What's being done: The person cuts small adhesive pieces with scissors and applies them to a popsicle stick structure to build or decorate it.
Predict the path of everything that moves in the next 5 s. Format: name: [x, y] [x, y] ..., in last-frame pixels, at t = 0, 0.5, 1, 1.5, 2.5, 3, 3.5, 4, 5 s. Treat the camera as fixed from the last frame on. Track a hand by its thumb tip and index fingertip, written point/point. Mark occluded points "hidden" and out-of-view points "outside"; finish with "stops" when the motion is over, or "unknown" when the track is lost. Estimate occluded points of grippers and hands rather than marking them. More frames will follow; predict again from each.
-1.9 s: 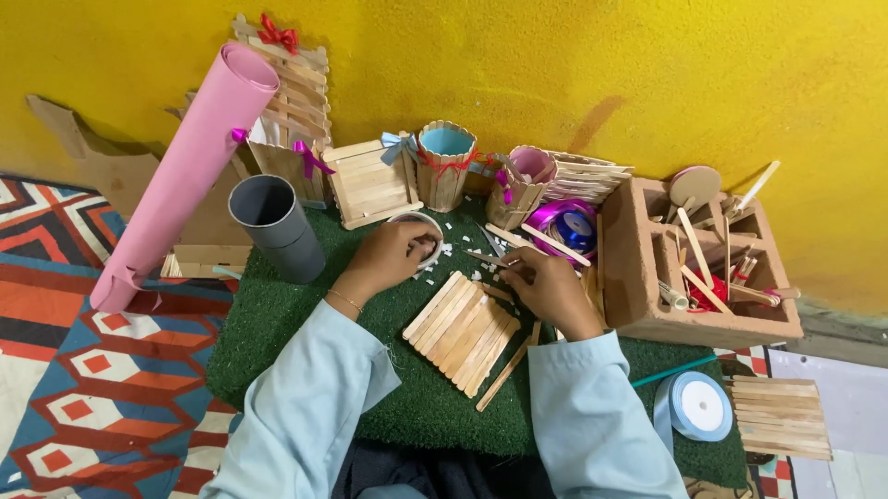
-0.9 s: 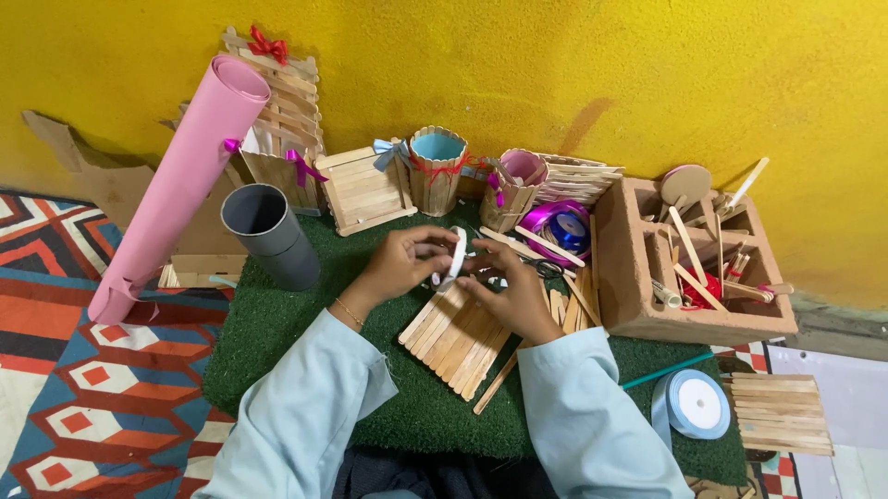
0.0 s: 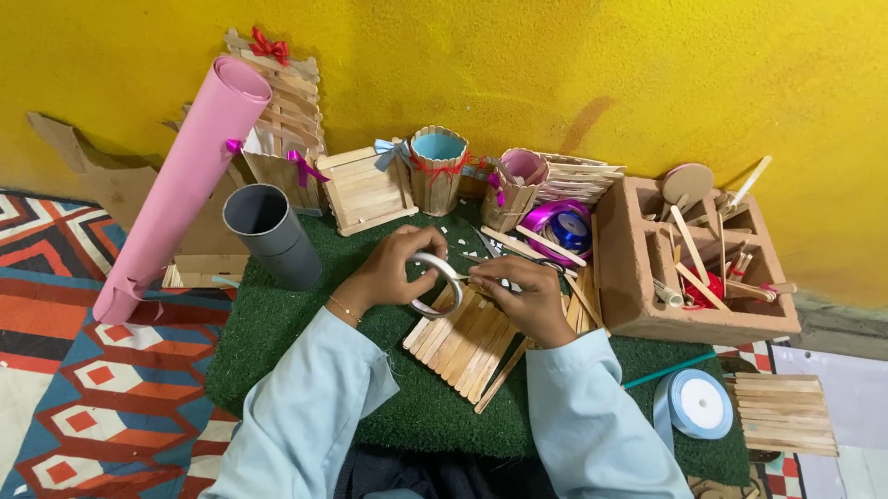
white tape roll: [433, 286] [429, 287] [424, 321] [409, 263] [409, 243] [414, 247] stops
black-handled scissors: [508, 262] [508, 262] [508, 262] [503, 266] [481, 269] [465, 276] stops
left hand: [437, 275]/[439, 260] [437, 300]/[453, 273] [444, 308]/[457, 288] [423, 269]/[433, 268] [423, 238]/[430, 231] [430, 245]/[435, 236] stops
right hand: [477, 278]/[472, 271] [473, 289]/[471, 287] [462, 296]/[462, 299] [522, 268]/[519, 251] [474, 315]/[483, 273] [446, 306]/[459, 293] [446, 302]/[456, 289] [451, 302]/[458, 272] [451, 300]/[456, 269]

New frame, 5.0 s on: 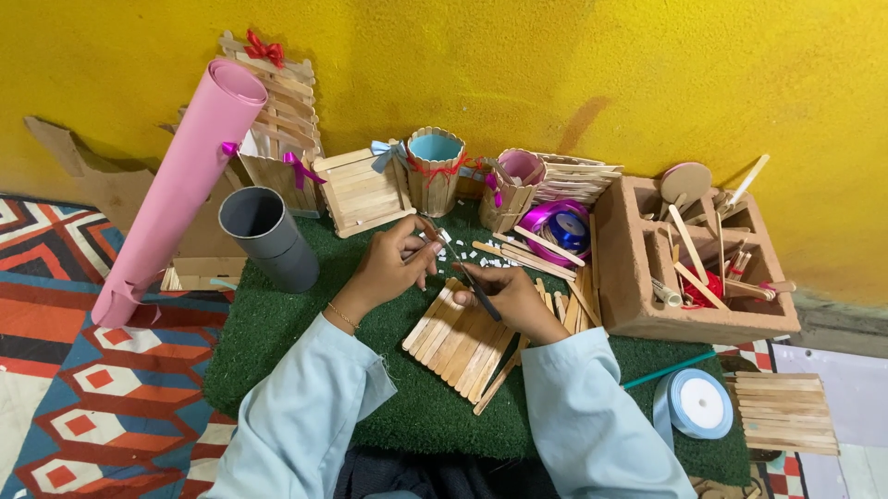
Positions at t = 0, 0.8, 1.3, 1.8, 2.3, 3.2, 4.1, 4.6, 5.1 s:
white tape roll: [413, 252] [412, 251] [412, 251] [412, 250] [413, 249] [401, 241] [381, 241] stops
black-handled scissors: [463, 272] [462, 269] [462, 268] [463, 268] [462, 268] [489, 249] [472, 261] [471, 259] [495, 252]
left hand: [435, 245]/[437, 239] [434, 246]/[430, 239] [435, 246]/[434, 237] [434, 245]/[431, 236] [432, 244]/[430, 234] [412, 244]/[407, 232] [438, 243]/[433, 243] [444, 246]/[450, 232] [438, 237]/[437, 241]
right hand: [452, 301]/[458, 270] [452, 304]/[458, 270] [457, 302]/[463, 268] [455, 300]/[460, 268] [455, 300]/[462, 267] [468, 274]/[475, 257] [495, 285]/[485, 248] [505, 288]/[489, 243] [519, 284]/[514, 244]

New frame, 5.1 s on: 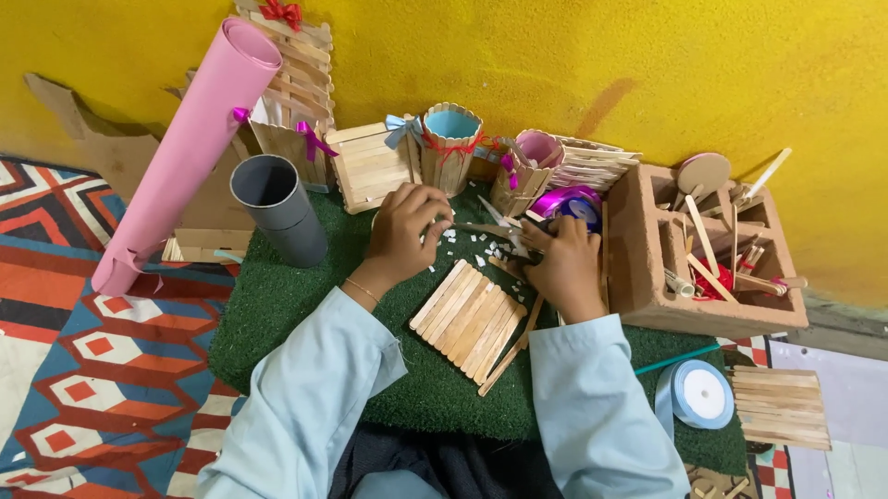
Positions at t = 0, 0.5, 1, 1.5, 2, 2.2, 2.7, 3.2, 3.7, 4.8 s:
black-handled scissors: [512, 234] [530, 236] [548, 245] [558, 288] stops
square popsicle stick panel: [468, 322] [468, 322] [468, 322] [468, 322] [468, 322] [468, 322] [472, 317] [490, 249] [489, 228] [492, 221]
left hand: [450, 219]/[449, 222] [466, 246]/[467, 249] [473, 261]/[477, 266] [469, 257]/[475, 262] [466, 249]/[471, 257] [459, 253]/[457, 251] [453, 277]/[456, 271] [460, 243]/[465, 222] [466, 240]/[463, 212] [472, 248]/[466, 213]
right hand: [526, 271]/[523, 230] [548, 272]/[564, 212] [531, 244]/[533, 234] [484, 265]/[484, 259] [483, 276]/[475, 275] [475, 299]/[472, 300] [481, 295]/[488, 230] [516, 227]/[545, 191] [476, 261]/[477, 260] [469, 262]/[474, 260]

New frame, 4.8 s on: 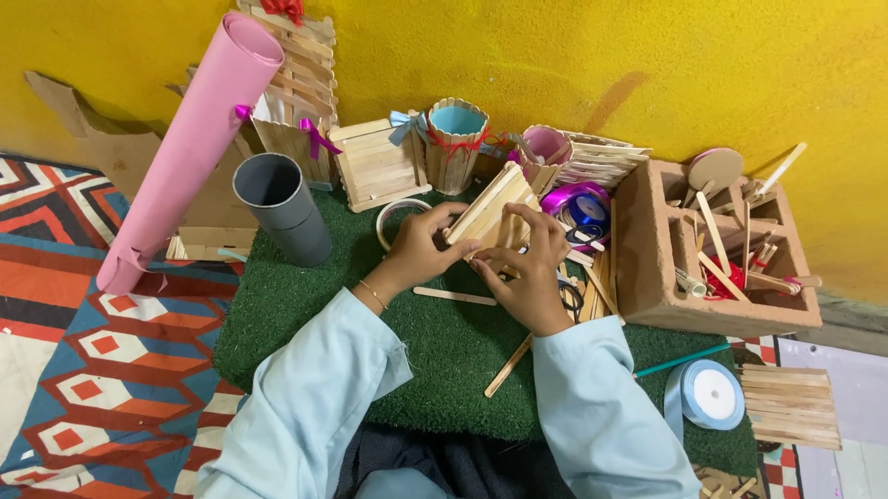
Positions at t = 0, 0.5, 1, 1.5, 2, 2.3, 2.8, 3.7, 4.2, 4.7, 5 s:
square popsicle stick panel: [497, 218] [497, 204] [496, 204] [492, 200] [492, 201] [491, 201] [491, 202] [483, 241] [489, 228] [490, 235] [489, 239]
small white adhesive piece: hidden [516, 171] [516, 171] [516, 171] [516, 171] [516, 171] [516, 171] [526, 228] [533, 221] [533, 231] hidden
left hand: [477, 245]/[471, 209] [474, 237]/[465, 206] [472, 235]/[462, 205] [471, 231]/[460, 202] [467, 231]/[458, 202] [466, 230]/[456, 201] [466, 229]/[456, 201] [460, 238]/[464, 208] [477, 245]/[460, 187] [460, 252]/[457, 222] [461, 256]/[459, 224]
right hand: [473, 259]/[479, 257] [490, 254]/[482, 248] [504, 253]/[491, 228] [500, 259]/[477, 244] [494, 265]/[473, 251] [493, 262]/[473, 247] [492, 260]/[474, 247] [526, 234]/[526, 226] [538, 224]/[534, 218] [528, 235]/[531, 228] [528, 238]/[530, 235]

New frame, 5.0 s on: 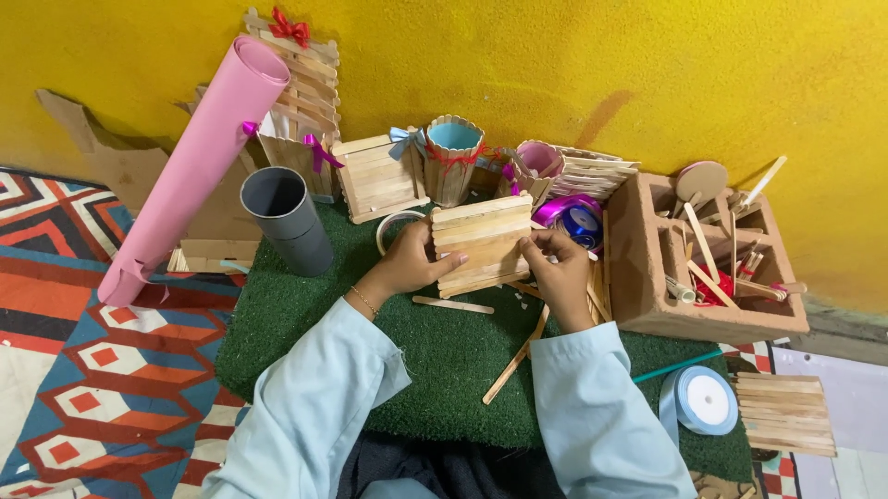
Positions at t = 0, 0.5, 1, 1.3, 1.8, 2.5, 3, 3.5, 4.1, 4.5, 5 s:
left hand: [456, 263]/[453, 232] [454, 264]/[452, 232] [454, 264]/[451, 233] [453, 263]/[450, 229] [448, 260]/[446, 224] [450, 261]/[450, 224] [451, 260]/[451, 219] [462, 263]/[458, 221] [475, 278]/[478, 230] [473, 273]/[474, 225] [471, 271]/[471, 224]

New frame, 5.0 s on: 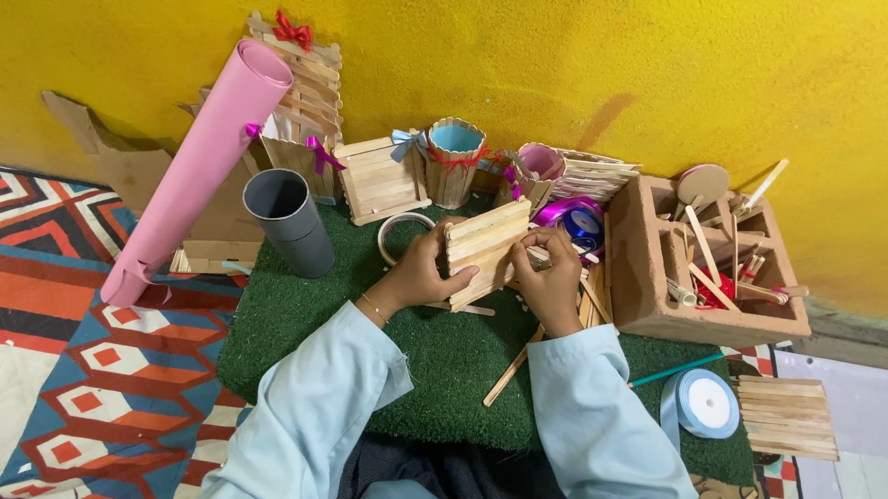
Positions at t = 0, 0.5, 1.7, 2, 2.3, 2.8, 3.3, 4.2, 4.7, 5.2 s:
square popsicle stick panel: [487, 254] [487, 254] [488, 253] [488, 252] [480, 244] [484, 254] [503, 239] stops
left hand: [474, 273]/[474, 226] [473, 271]/[473, 225] [475, 273]/[475, 226] [473, 269]/[470, 224] [463, 262]/[459, 218] [464, 268]/[463, 219] [449, 230]/[453, 222] [454, 241]/[444, 227] [451, 242]/[441, 231] [446, 234]/[448, 223]
right hand: [519, 246]/[523, 249] [525, 243]/[526, 250] [522, 240]/[522, 247] [525, 240]/[526, 247] [539, 236]/[538, 241] [543, 236]/[536, 219] [532, 236]/[536, 219] [513, 244]/[520, 224] [510, 248]/[517, 226] [521, 246]/[528, 224]

